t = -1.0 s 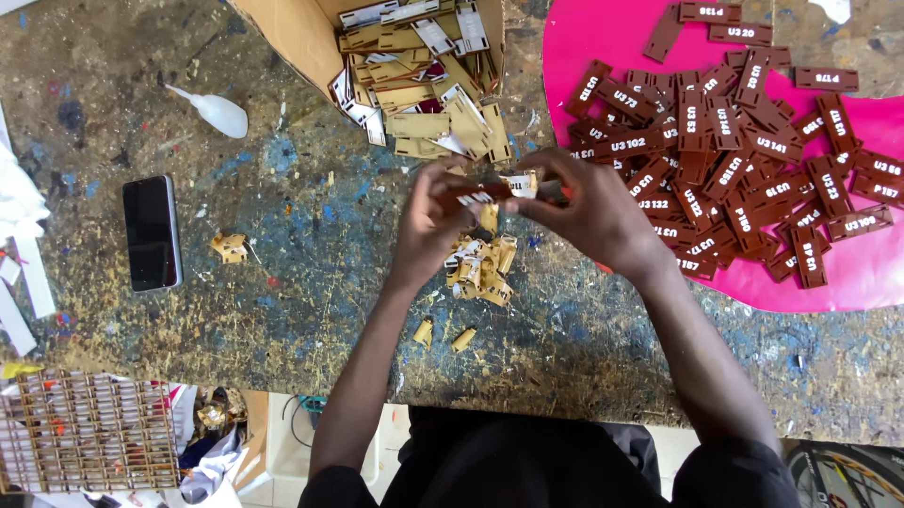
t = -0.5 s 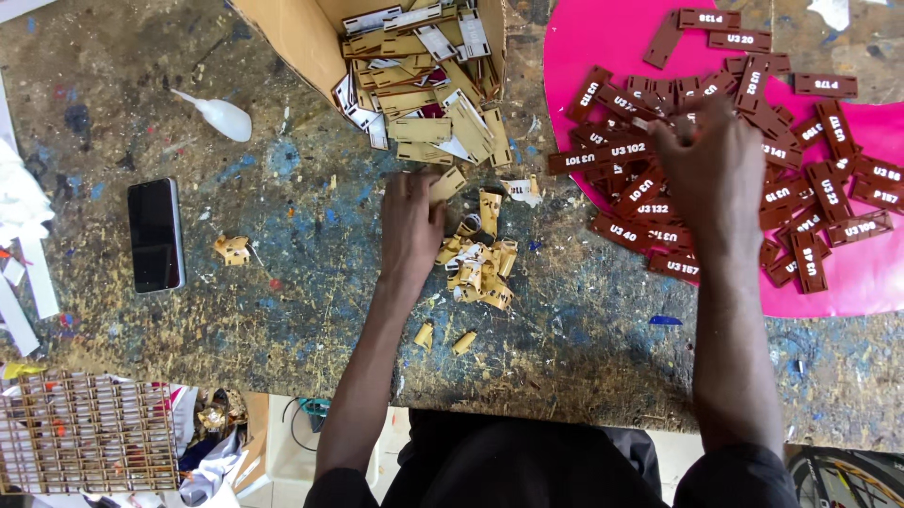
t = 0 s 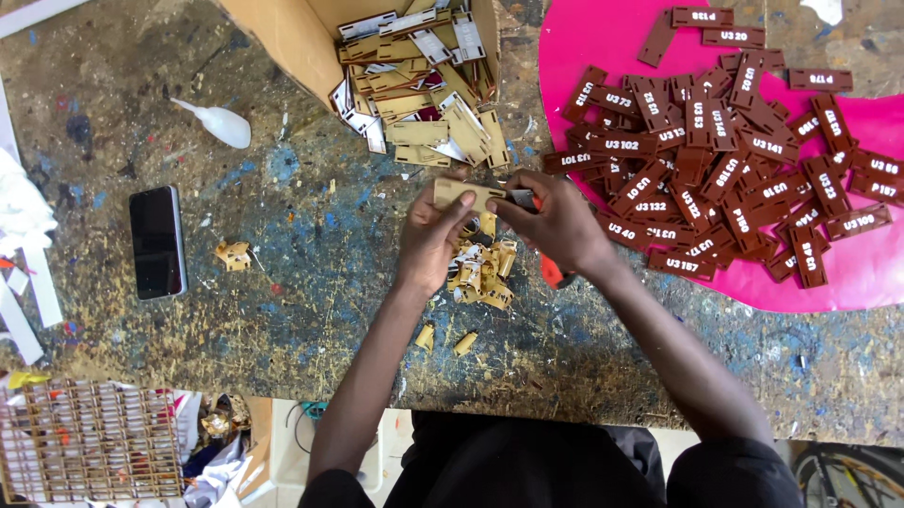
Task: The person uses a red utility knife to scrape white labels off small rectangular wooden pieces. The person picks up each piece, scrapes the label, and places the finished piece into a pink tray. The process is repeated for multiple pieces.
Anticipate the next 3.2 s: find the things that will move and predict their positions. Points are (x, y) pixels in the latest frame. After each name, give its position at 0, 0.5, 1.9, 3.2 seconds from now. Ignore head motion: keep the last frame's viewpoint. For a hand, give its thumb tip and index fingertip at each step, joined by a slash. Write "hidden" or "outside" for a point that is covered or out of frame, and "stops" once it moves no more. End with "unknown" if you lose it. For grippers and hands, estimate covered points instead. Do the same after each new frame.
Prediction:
red utility knife: (544, 240) (517, 208) (522, 205) (525, 204)
tan paper-covered rectangular piece: (469, 196) (443, 184) (449, 190) (471, 195)
left hand: (466, 202)/(461, 179) (457, 196)/(456, 183) (471, 201)/(467, 182) (448, 197)/(479, 170)
right hand: (499, 210)/(503, 209) (497, 211)/(495, 207) (500, 202)/(497, 207) (490, 201)/(497, 186)

